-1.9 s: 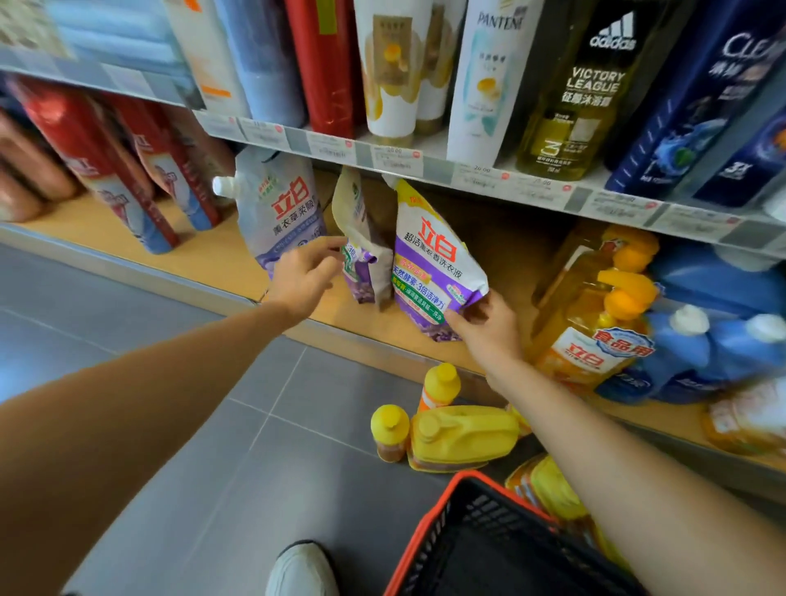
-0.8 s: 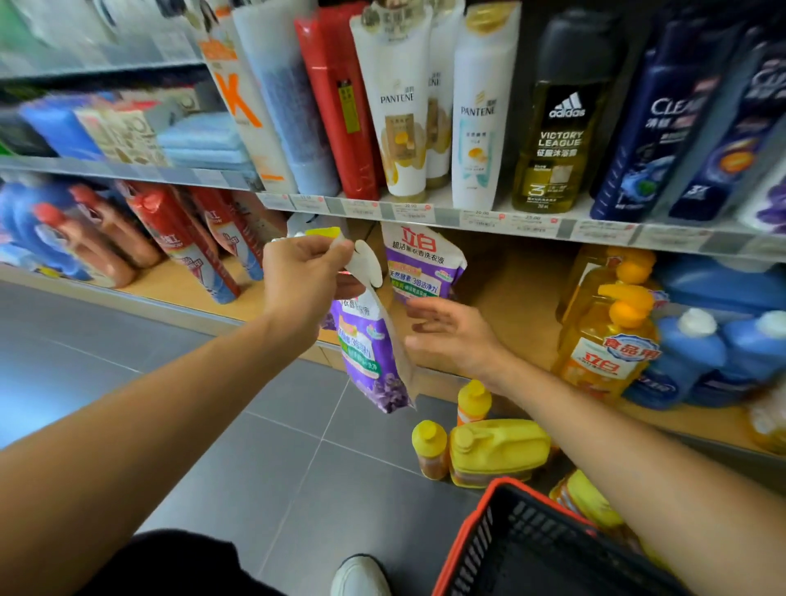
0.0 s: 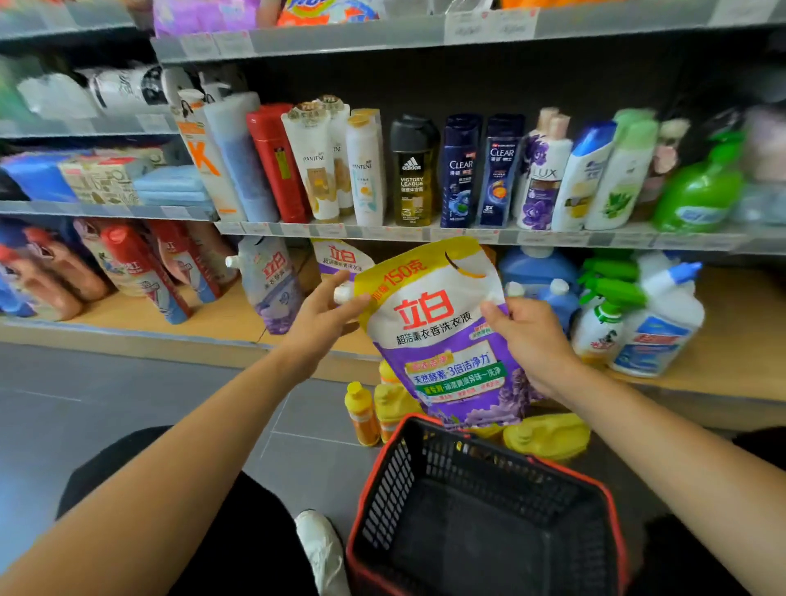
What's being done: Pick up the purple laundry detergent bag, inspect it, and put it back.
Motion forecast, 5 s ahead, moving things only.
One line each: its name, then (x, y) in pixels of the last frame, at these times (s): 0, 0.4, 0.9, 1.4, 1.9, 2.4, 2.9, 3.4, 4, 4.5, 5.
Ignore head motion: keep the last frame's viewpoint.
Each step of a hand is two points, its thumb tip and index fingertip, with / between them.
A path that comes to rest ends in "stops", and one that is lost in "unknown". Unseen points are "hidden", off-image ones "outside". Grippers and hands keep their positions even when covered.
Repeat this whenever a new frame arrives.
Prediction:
purple and white detergent pouch with yellow top: (442, 334) (482, 352) (494, 425) (527, 419) (529, 431) (528, 378) (546, 364) (474, 354) (454, 403) (477, 401) (503, 390)
left hand: (370, 299)/(361, 280) (455, 298)/(446, 292) (496, 364)/(493, 339) (491, 345)/(488, 346) (484, 360)/(494, 352) (466, 394)/(448, 370) (444, 373)/(440, 385) (418, 307)/(415, 312) (445, 325)/(439, 332) (469, 380)/(467, 380) (469, 449)/(484, 370)
right hand: (481, 305)/(473, 319) (542, 331)/(538, 316) (507, 348)/(506, 355) (520, 352)/(518, 359) (525, 349)/(515, 351) (559, 317)/(546, 306) (614, 279)/(602, 293) (567, 362)/(568, 341) (485, 359)/(475, 364) (516, 333)/(504, 331) (537, 316)/(524, 310)

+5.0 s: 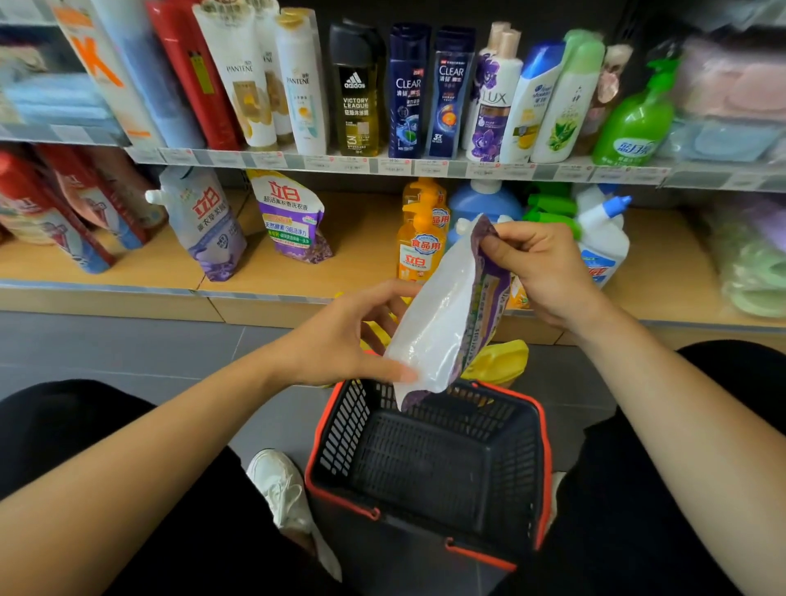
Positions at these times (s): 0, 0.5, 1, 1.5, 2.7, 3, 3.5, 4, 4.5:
purple and white detergent pouch with yellow top: (448, 313) (443, 289) (460, 233) (429, 261) (339, 232) (296, 220) (267, 235) (278, 231) (261, 225)
pale lavender fabric softener pouch: (203, 221) (203, 221) (203, 221) (203, 221) (203, 221) (203, 221) (203, 221) (203, 221) (195, 237)
left hand: (416, 367)/(430, 294) (358, 255)/(378, 278) (438, 324)/(426, 287) (404, 278)/(395, 268) (274, 216)/(267, 220) (243, 180)/(234, 186) (229, 198)/(217, 189) (186, 213)/(175, 213) (157, 214)/(165, 219)
right hand: (481, 240)/(469, 232) (480, 233)/(478, 228) (511, 184)/(502, 178) (518, 223)/(524, 206) (385, 224)/(388, 230) (337, 228)/(338, 230) (283, 226)/(294, 235) (289, 212)/(289, 231) (279, 240)/(286, 244)

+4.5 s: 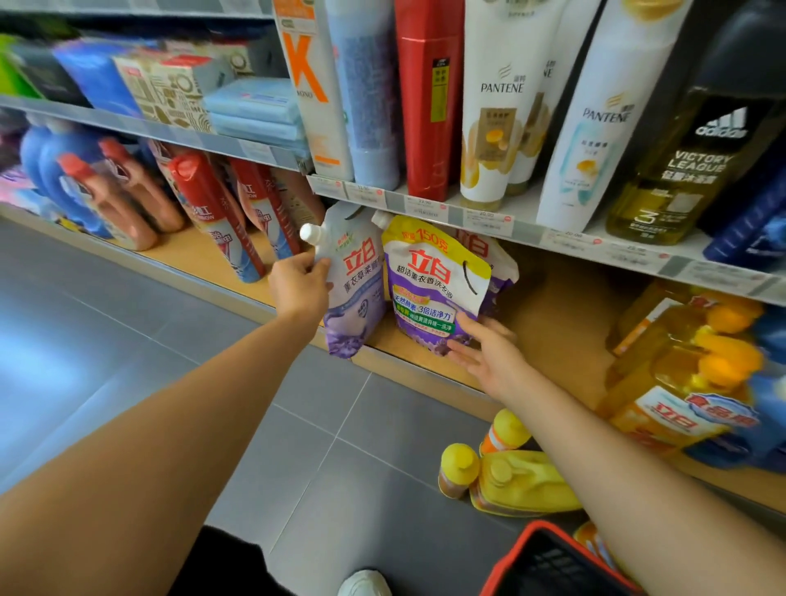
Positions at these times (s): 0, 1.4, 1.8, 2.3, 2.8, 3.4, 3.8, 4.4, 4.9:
pale lavender fabric softener pouch: (350, 278) outside outside outside outside outside outside outside outside
left hand: (320, 257)/(328, 266) outside outside outside outside outside outside outside outside
right hand: (455, 316)/(459, 318) outside outside outside outside outside outside outside outside

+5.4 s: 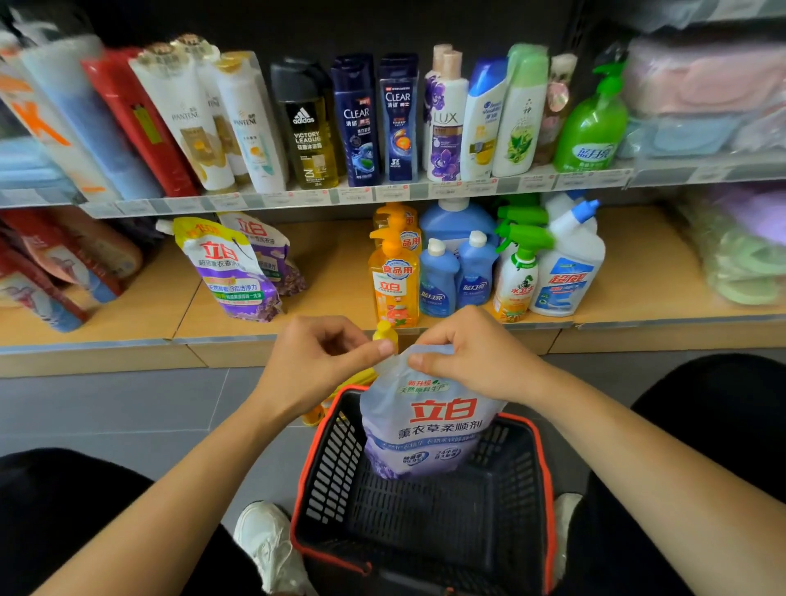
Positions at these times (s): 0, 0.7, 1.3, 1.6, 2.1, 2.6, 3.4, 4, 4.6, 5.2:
pale lavender fabric softener pouch: (427, 412) (433, 400) (441, 408) (430, 457) (400, 512) (399, 480) stops
large yellow dish soap jug: (347, 375) (347, 375) (347, 375) (347, 375) (347, 375) (354, 374) (311, 312) (316, 276) (332, 224) (332, 224)
large yellow dish soap jug: hidden hidden hidden (422, 366) (422, 366) (414, 369) (428, 304) (381, 261) (301, 249) (307, 260)
left hand: (392, 342)/(376, 349) (406, 342)/(405, 330) (394, 449)/(396, 418) (384, 463)/(353, 460) (380, 493)/(370, 491) (356, 363)/(354, 340) (313, 281)/(307, 268) (313, 266)/(306, 232) (293, 310)/(277, 273) (336, 300)/(305, 261)
right hand: (407, 355)/(424, 366) (427, 339)/(421, 344) (449, 345)/(442, 347) (479, 405)/(474, 411) (461, 452)/(463, 455) (431, 370)/(419, 348) (423, 292)/(446, 287) (392, 260)/(414, 247) (317, 235)/(331, 232) (316, 248)/(330, 242)

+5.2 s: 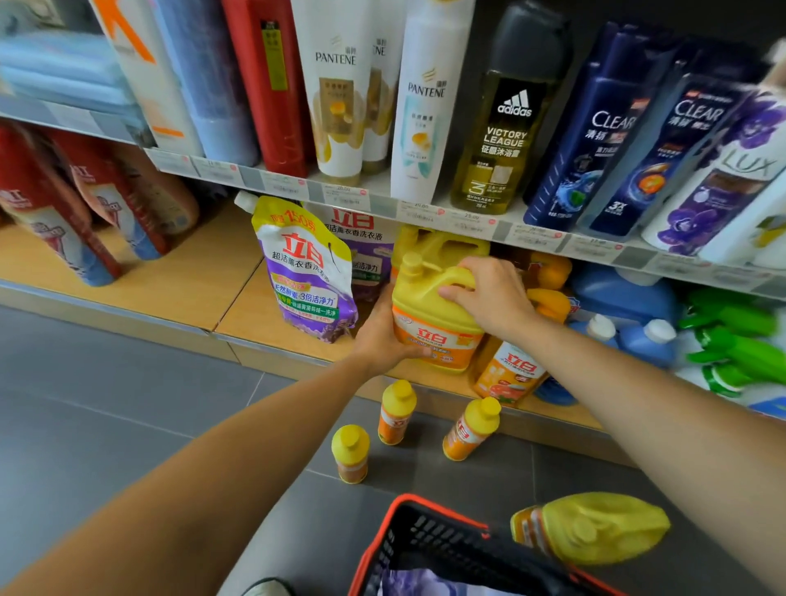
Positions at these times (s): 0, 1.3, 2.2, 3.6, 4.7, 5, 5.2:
large yellow dish soap jug: (437, 313) (467, 254) stops
large yellow dish soap jug: (589, 528) (593, 543) (492, 445) (429, 327) (444, 350) stops
small yellow bottle with orange label: (351, 453) (351, 453) (351, 453) (351, 453) (349, 451) (340, 419) (323, 383)
small yellow bottle with orange label: (395, 412) (404, 410) (369, 316) (392, 261) stops
small yellow bottle with orange label: (470, 429) (470, 429) (470, 429) (470, 429) (462, 439) (420, 381) (383, 326)
left hand: (434, 354)/(402, 286) (399, 380)/(399, 358) (358, 268)/(361, 238) (384, 295)/(371, 310) (356, 435)/(356, 410) (329, 395)/(346, 372) (320, 345)/(338, 319)
right hand: (438, 287)/(455, 281) (635, 567)/(609, 517) (471, 382)/(504, 377) (439, 335)/(450, 271) (462, 425)/(469, 408) (434, 357)/(428, 336) (400, 288)/(390, 269)

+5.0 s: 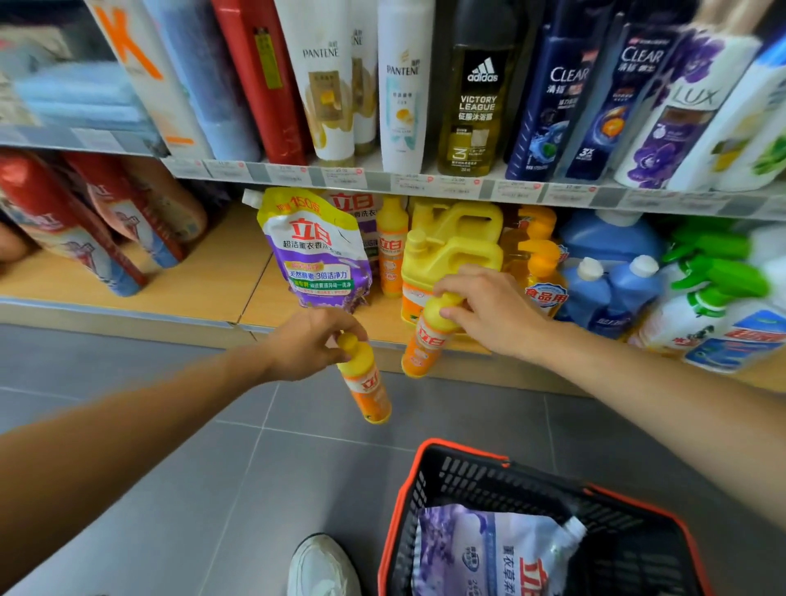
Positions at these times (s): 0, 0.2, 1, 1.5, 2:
small yellow bottle with orange label: (364, 379) (345, 346) (351, 288) (356, 287) (381, 286)
small yellow bottle with orange label: (430, 335) (391, 290) (383, 271) stops
left hand: (351, 356)/(364, 335) (338, 311)/(350, 287) (345, 266)/(356, 236) (371, 295)/(353, 267) (397, 291)/(379, 266)
right hand: (440, 309)/(432, 292) (402, 252)/(391, 236) (407, 259)/(400, 218) (449, 288)/(448, 230) (460, 282)/(452, 216)

